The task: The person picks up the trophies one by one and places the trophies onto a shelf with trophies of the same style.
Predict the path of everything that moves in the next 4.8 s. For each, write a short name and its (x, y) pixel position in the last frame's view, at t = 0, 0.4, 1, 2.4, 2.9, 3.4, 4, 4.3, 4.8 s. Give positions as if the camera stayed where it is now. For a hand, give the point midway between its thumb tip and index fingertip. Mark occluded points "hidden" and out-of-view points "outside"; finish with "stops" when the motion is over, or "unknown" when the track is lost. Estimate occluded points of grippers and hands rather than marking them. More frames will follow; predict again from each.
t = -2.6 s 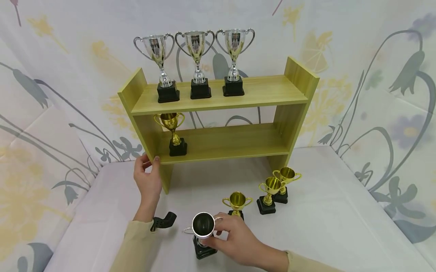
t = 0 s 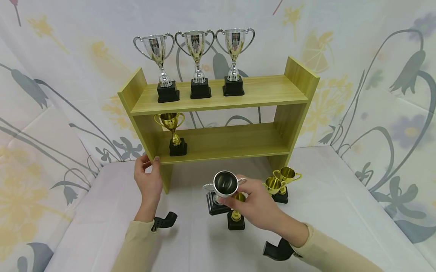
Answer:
silver trophy with black base: (222, 193) (228, 185) (238, 169) (270, 140) (278, 130) (286, 120) (293, 106) (296, 95) (298, 81)
right hand: (220, 197) (225, 188) (237, 177) (264, 148) (271, 139) (277, 127) (286, 114) (289, 107) (292, 92)

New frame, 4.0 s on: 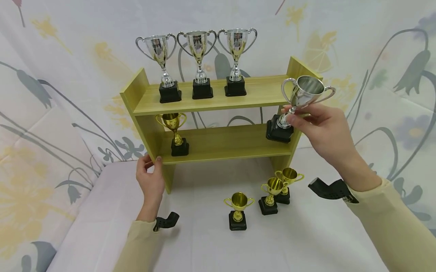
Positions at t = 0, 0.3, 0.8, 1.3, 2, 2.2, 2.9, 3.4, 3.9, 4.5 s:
silver trophy with black base: (296, 106) (298, 95) (301, 81) (302, 72) (305, 64) (304, 65) (302, 57) (301, 49) (302, 47) (294, 52)
right hand: (288, 115) (291, 107) (294, 92) (294, 83) (298, 75) (297, 75) (297, 67) (296, 61) (296, 57) (289, 60)

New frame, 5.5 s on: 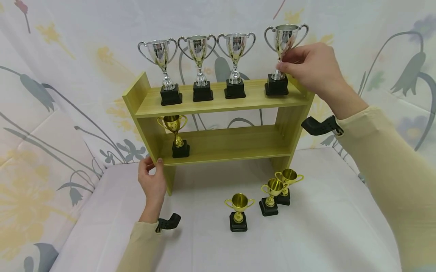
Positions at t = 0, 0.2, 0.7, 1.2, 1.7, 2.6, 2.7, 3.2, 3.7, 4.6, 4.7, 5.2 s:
silver trophy with black base: (281, 59) (279, 59) (275, 62) stops
right hand: (279, 65) (278, 66) (274, 67) (273, 68) (272, 66) (271, 65) (271, 66) (274, 67) (277, 68) (283, 72) (283, 74) (282, 80)

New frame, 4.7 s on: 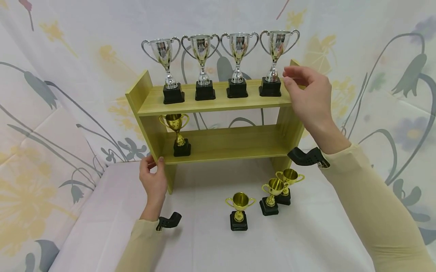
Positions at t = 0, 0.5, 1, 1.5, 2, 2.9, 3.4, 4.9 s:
right hand: (285, 74) (285, 80) (287, 88) (286, 99) (282, 115) (288, 142) (297, 151) (295, 184)

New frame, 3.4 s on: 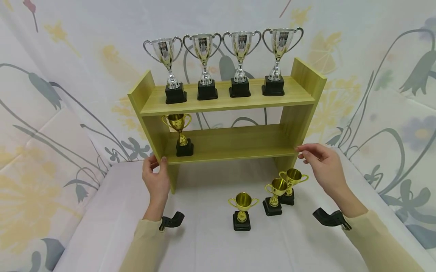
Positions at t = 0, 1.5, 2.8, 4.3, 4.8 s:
right hand: (301, 151) (299, 184) (289, 187) (289, 189) (292, 187)

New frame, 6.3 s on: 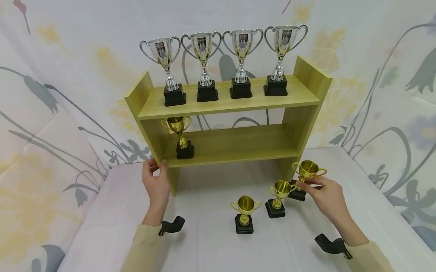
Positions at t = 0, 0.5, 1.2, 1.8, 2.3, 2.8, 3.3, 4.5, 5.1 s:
small gold trophy with black base: (304, 179) (306, 178) (312, 175) (318, 170) (319, 168) (314, 170) (307, 171) (295, 171) (288, 171)
right hand: (300, 182) (302, 180) (308, 177) (315, 174) (313, 170) (309, 171) (302, 173) (291, 176) (285, 176)

